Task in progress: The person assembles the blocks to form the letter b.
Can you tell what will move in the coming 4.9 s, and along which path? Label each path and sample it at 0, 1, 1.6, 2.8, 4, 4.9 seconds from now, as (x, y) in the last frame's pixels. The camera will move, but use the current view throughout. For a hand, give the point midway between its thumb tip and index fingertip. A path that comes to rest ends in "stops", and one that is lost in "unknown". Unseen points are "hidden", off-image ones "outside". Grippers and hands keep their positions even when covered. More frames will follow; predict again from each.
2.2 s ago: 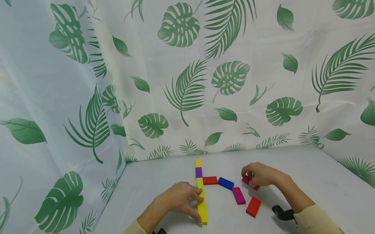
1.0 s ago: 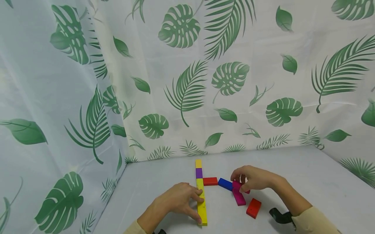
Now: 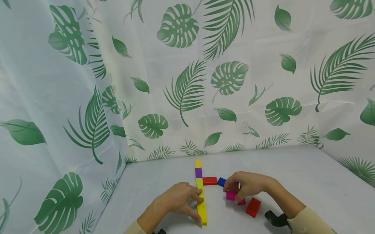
magenta rectangular block: (234, 198) (232, 208) (231, 213) (234, 212) stops
right hand: (235, 197) (233, 208) (231, 212) (235, 212) stops

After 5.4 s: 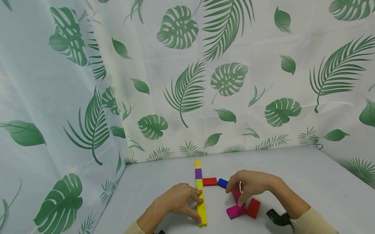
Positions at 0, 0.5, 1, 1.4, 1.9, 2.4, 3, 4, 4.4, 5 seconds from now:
red rectangular block: (253, 208) (253, 208) (253, 208) (252, 208) (251, 206) (252, 207) (252, 201) (232, 180) (223, 179) (219, 182)
right hand: (238, 199) (252, 199) (258, 204) (258, 203) (258, 203) (258, 203) (261, 199) (239, 181) (230, 180) (224, 183)

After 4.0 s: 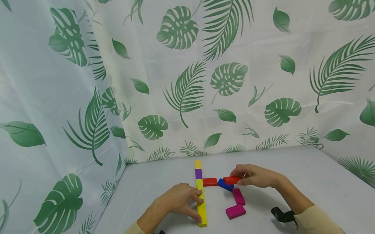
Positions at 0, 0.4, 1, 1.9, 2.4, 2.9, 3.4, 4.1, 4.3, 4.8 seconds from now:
red rectangular block: (232, 180) (223, 179) (219, 182) (215, 193) (213, 199) (214, 204) (214, 207) (214, 211) stops
right hand: (239, 181) (230, 180) (224, 183) (218, 193) (218, 199) (217, 204) (216, 208) (218, 212) stops

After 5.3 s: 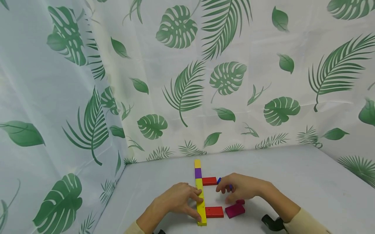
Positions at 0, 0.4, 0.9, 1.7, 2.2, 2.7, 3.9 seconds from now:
right hand: (226, 197) (231, 199) (236, 209) (234, 209) (234, 208) (239, 192) (244, 194)

